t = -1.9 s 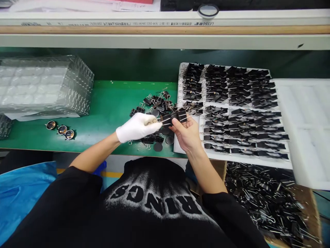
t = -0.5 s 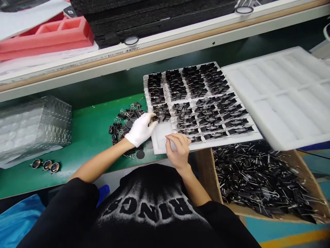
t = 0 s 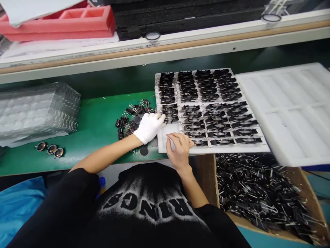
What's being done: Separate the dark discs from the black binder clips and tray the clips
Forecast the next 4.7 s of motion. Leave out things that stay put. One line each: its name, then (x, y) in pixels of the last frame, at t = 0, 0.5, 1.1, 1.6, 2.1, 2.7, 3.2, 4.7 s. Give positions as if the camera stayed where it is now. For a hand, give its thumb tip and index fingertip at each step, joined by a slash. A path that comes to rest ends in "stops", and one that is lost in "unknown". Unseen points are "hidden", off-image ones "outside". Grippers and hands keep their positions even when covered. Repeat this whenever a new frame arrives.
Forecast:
round metal watch case: (59, 152) (78, 145) (96, 139) (127, 132) (132, 134) (144, 139) (141, 136) (149, 133)
black binder clip: hidden hidden hidden hidden hidden hidden (111, 120) (144, 136)
left hand: (164, 124)/(163, 117) (65, 133)/(53, 134) (103, 140)/(90, 133) (131, 136)/(123, 120) (137, 137)/(127, 119) (133, 137)/(131, 128) (108, 119)/(106, 127) (138, 142)/(130, 147)
right hand: (170, 138)/(167, 136) (152, 146)/(151, 139) (154, 144)/(153, 141) (156, 142)/(154, 143) (152, 138)/(144, 132) (139, 139)/(144, 135) (136, 137)/(139, 132) (145, 139)/(149, 130)

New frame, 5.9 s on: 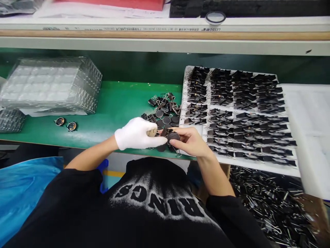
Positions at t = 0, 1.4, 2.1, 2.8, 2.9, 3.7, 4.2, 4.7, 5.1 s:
round metal watch case: (173, 138) (190, 137) (194, 127) hidden hidden hidden hidden hidden hidden
round metal watch case: (72, 126) (72, 126) (72, 126) (63, 124) (62, 123) (132, 122) (160, 133) (173, 133) (174, 127)
dark round disc: (173, 137) (190, 135) (195, 126) hidden hidden hidden hidden hidden hidden
dark round disc: hidden hidden hidden hidden hidden hidden (167, 133) (173, 131) (175, 125)
black binder clip: (163, 133) (186, 136) (190, 126) hidden hidden hidden hidden hidden hidden
black binder clip: hidden hidden hidden hidden hidden hidden hidden (153, 102) (164, 114)
left hand: (163, 139)/(147, 137) (189, 139)/(175, 146) (187, 130)/(184, 122) (76, 112)/(69, 112) (76, 118)/(56, 119) (137, 125)/(124, 107) (164, 137)/(167, 118) (151, 102)/(151, 96) (158, 112)/(156, 117)
right hand: (167, 143)/(164, 141) (194, 141)/(186, 142) (194, 146)/(193, 144) (186, 144)/(186, 143) (181, 142)/(181, 141) (167, 145)/(164, 142) (168, 134)/(169, 127) (171, 133)/(172, 130) (175, 126)/(175, 122)

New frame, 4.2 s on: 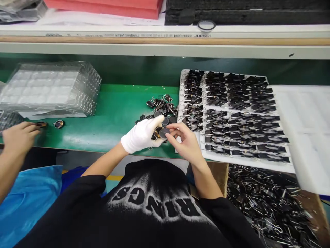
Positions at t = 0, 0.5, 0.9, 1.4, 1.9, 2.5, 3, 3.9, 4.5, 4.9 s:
round metal watch case: (158, 133) (171, 132) (173, 124) (169, 134) (176, 128) (187, 123) (182, 124) (174, 132) (176, 131) (185, 132)
dark round disc: (164, 132) (171, 131) (172, 125) (170, 134) (177, 127) (187, 123) (182, 124) (175, 133) (177, 130) (184, 132)
black binder clip: hidden (151, 103) (162, 115) (165, 131) (165, 129) (179, 125) (181, 133) hidden hidden hidden
black binder clip: hidden hidden hidden hidden hidden hidden (158, 112) (166, 128) (170, 131) (177, 131)
left hand: (162, 137)/(165, 118) (148, 104)/(149, 98) (156, 112)/(154, 118) (161, 133)/(147, 134) (158, 133)/(147, 136) (155, 109)/(150, 117) (156, 110)/(151, 113) (161, 132)/(148, 129) (162, 135)/(147, 134) (166, 126)/(158, 139)
right hand: (166, 134)/(166, 126) (169, 132)/(170, 129) (172, 126)/(172, 122) (167, 138)/(169, 132) (174, 130)/(176, 125) (185, 123)/(184, 122) (183, 123)/(178, 123) (168, 135)/(166, 131) (173, 133)/(171, 129) (180, 133)/(174, 132)

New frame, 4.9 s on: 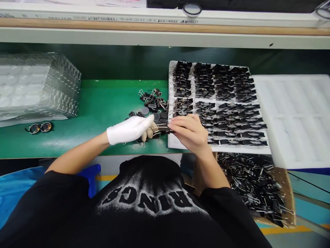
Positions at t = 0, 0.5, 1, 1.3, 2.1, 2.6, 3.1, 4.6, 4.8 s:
round metal watch case: (175, 128) (182, 129) hidden hidden hidden hidden hidden hidden hidden
round metal watch case: (46, 127) (46, 127) (46, 127) (46, 127) (55, 131) (81, 122) (104, 113) (152, 118) (154, 124)
dark round disc: (175, 127) (182, 128) hidden hidden hidden hidden hidden hidden hidden
black binder clip: (168, 127) (176, 128) (182, 127) (179, 127) hidden hidden hidden hidden hidden
left hand: (157, 123)/(149, 138) (173, 132)/(171, 127) (175, 132)/(172, 124) (175, 132)/(168, 132) (61, 131)/(51, 126) (115, 116)/(113, 110) (108, 120)/(107, 111) (151, 118)/(156, 113) (155, 125)/(159, 121)
right hand: (172, 130)/(165, 129) (188, 142)/(190, 140) (189, 140)/(187, 139) (185, 140)/(183, 136) (156, 137)/(158, 126) (159, 119)/(154, 113) (158, 115)/(153, 117) (155, 121)/(156, 116) (155, 127)/(159, 121)

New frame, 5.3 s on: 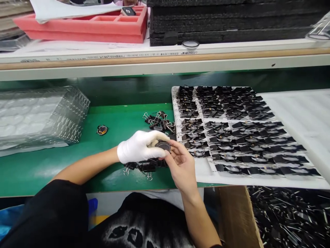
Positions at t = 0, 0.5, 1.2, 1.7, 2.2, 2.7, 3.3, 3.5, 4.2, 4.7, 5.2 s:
round metal watch case: (163, 149) (152, 147) (159, 142) (161, 147) (155, 120) (133, 119) (135, 119) (133, 120) (132, 119) (130, 119) (129, 120)
dark round disc: (163, 147) (157, 148) (165, 147) (167, 152) (161, 122) (136, 119) (138, 120) (136, 121) stops
black binder clip: hidden (147, 120) (161, 141) (163, 146) (129, 120) stops
left hand: (164, 145)/(167, 138) (145, 116)/(141, 120) (156, 145)/(142, 142) (155, 151)/(144, 149) (131, 114)/(120, 126) (133, 98)/(128, 100) (125, 107)/(126, 101) (126, 107)/(126, 100) (129, 108)/(128, 100) (123, 101)/(125, 101) (136, 124)/(130, 118)
right hand: (162, 150)/(166, 141) (155, 150)/(157, 145) (160, 150)/(162, 146) (162, 155)/(163, 151) (155, 124)/(156, 116) (137, 124)/(136, 117) (136, 127)/(136, 119) (135, 128)/(135, 118) (132, 126)/(133, 118) (134, 121)/(135, 111) (145, 113)/(147, 115)

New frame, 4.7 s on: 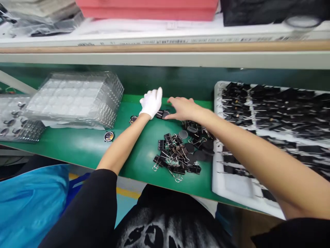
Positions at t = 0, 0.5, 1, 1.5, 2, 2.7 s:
black binder clip: (160, 114) (161, 114) (163, 112) (163, 112) (165, 110) (164, 108)
left hand: (158, 91)/(159, 91) (167, 119)/(160, 111) (167, 116)/(163, 108) (167, 116)/(165, 108) (169, 115)/(167, 107) (169, 113)/(168, 103)
right hand: (167, 116)/(168, 104) (182, 109)/(184, 112) (172, 90)/(180, 92) (175, 86)/(177, 92) (181, 85)/(182, 90) (183, 79)/(181, 85)

